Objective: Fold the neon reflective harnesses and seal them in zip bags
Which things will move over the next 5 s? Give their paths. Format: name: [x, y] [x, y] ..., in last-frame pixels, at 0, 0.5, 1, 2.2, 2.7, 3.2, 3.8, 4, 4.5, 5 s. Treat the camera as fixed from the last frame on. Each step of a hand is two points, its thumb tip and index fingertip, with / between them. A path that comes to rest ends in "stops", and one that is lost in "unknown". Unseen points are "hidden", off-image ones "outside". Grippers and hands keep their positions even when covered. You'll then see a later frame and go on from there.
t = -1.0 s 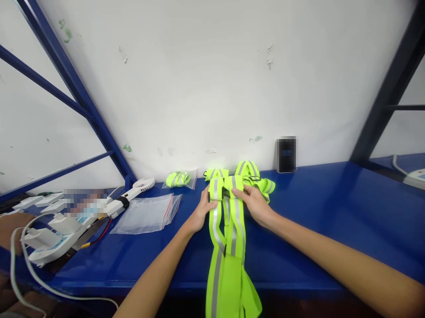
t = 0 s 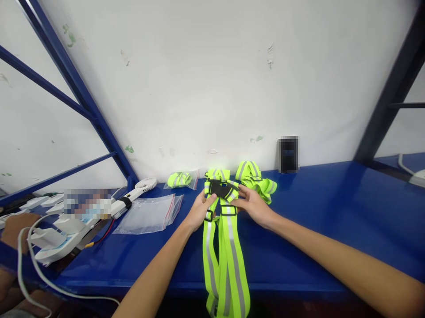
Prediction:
neon reflective harness with black buckle: [224, 235] [229, 234] [231, 241] [231, 243] [235, 249] [233, 249] [230, 251] [228, 250] [226, 249] [227, 247]
left hand: [217, 195]/[218, 192] [217, 202]/[222, 194] [223, 215]/[225, 211] [225, 200]/[221, 183] [229, 198]/[228, 191] [228, 198]/[221, 190] [226, 199]/[221, 191] [224, 200]/[219, 190] [225, 200]/[225, 197] [207, 187]/[220, 190]
right hand: [230, 200]/[227, 190] [230, 196]/[227, 190] [231, 199]/[224, 196] [233, 194]/[228, 190] [236, 195]/[237, 180] [234, 199]/[230, 187] [227, 204]/[231, 184] [231, 194]/[228, 187] [229, 198]/[230, 198] [232, 194]/[227, 196]

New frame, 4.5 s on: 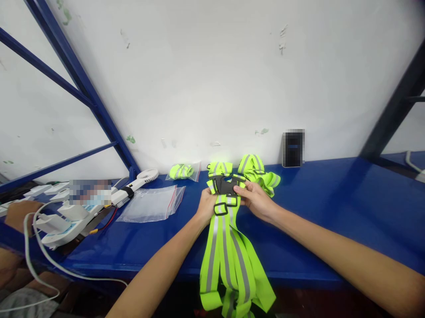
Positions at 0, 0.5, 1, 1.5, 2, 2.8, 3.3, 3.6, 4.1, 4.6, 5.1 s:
left hand: [228, 191]/[228, 189] [211, 178]/[223, 182] [224, 190]/[221, 180] [226, 187]/[224, 181] [233, 192]/[227, 184] [230, 192]/[225, 185] unknown
right hand: [233, 189]/[234, 189] [236, 185]/[231, 187] [235, 185]/[240, 194] [236, 188]/[233, 187] [244, 192]/[241, 173] [233, 191]/[233, 178] [235, 188]/[235, 178] [237, 186]/[239, 173] stops

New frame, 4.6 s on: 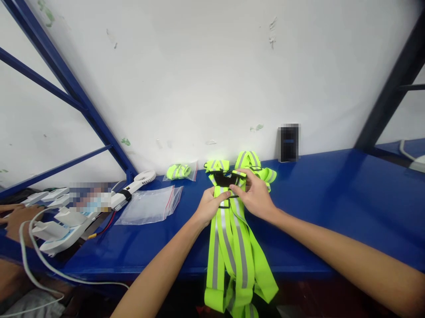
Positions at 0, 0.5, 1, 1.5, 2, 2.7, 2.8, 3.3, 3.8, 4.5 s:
left hand: [232, 193]/[231, 191] [231, 193]/[229, 187] [228, 191]/[231, 187] [232, 196]/[231, 191] [231, 198]/[232, 192] [227, 193]/[224, 185] [226, 192]/[224, 185] [224, 191]/[223, 182] [209, 178]/[225, 177] [225, 189]/[231, 191]
right hand: [233, 186]/[233, 173] [234, 185]/[235, 172] [238, 182]/[237, 170] [236, 184]/[235, 172] [235, 184]/[233, 173] [232, 191]/[224, 184] [231, 193]/[224, 175] [230, 193]/[228, 173] [233, 184]/[236, 167] [237, 180]/[240, 164]

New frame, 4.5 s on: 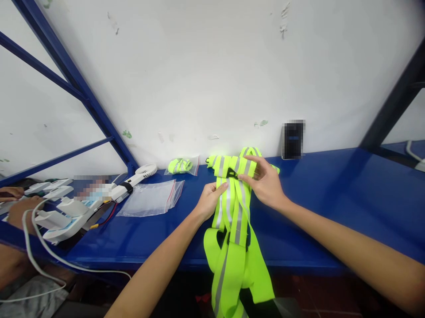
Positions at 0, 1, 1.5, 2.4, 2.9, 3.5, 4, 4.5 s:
neon reflective harness with black buckle: [233, 223] [231, 225] [229, 231] [233, 222] [236, 225] [229, 228] [227, 227] [226, 223]
left hand: [228, 184]/[233, 186] [235, 192]/[235, 189] [234, 192]/[234, 190] [235, 191]/[236, 182] [238, 195]/[238, 195] [225, 190]/[224, 185] [224, 190]/[221, 183] [225, 185]/[230, 183]
right hand: [241, 175]/[244, 159] [240, 179]/[238, 165] [239, 187]/[229, 178] [235, 187]/[236, 166] [239, 184]/[233, 170] [234, 200]/[226, 174] stops

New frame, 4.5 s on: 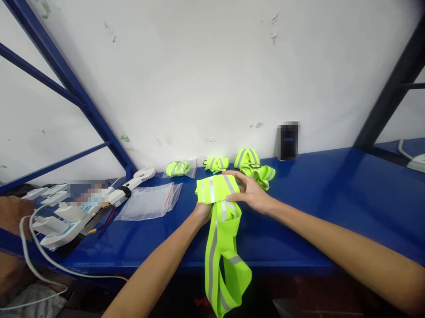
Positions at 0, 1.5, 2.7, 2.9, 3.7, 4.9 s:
neon reflective harness with black buckle: [222, 225] [218, 212] [224, 205] [226, 202] [224, 208] [231, 185]
left hand: [221, 187]/[226, 185] [224, 190]/[222, 181] [229, 195]/[235, 195] [236, 200]/[234, 195] [231, 201]/[229, 193] [231, 190]/[234, 191]
right hand: [228, 200]/[223, 175] [229, 194]/[222, 182] [240, 190]/[225, 175] [237, 188]/[225, 173] [231, 200]/[221, 191] [232, 182]/[235, 167]

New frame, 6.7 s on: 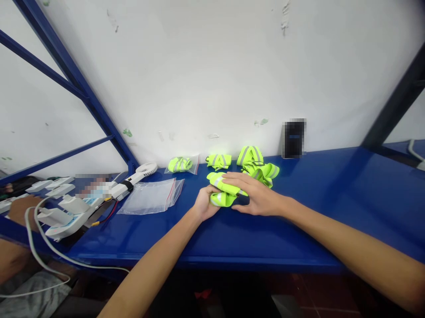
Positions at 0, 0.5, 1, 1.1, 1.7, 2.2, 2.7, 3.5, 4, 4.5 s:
neon reflective harness with black buckle: [226, 189] [233, 180] [228, 191] [229, 191] [229, 192] [226, 198] [228, 201] [230, 195] [231, 196] [236, 188]
clear zip bag with red seal: [149, 197] [149, 197] [149, 197] [149, 197] [149, 197] [149, 197] [149, 197] [150, 197] [193, 188] [196, 189]
left hand: [222, 190]/[226, 184] [214, 180]/[237, 184] [217, 176]/[223, 182] [217, 176]/[221, 184] [216, 175]/[215, 188] [215, 182]/[209, 191] [219, 183]/[214, 181] [182, 178]/[174, 186] [207, 188]/[206, 191] [217, 186]/[217, 196]
right hand: [236, 206]/[222, 181] [237, 180]/[232, 170] [233, 179]/[229, 182] [232, 180]/[227, 184] [230, 179]/[228, 184] [221, 199]/[220, 183] [225, 206]/[218, 188] [228, 201]/[226, 186] [230, 191]/[224, 181] [231, 184]/[233, 177]

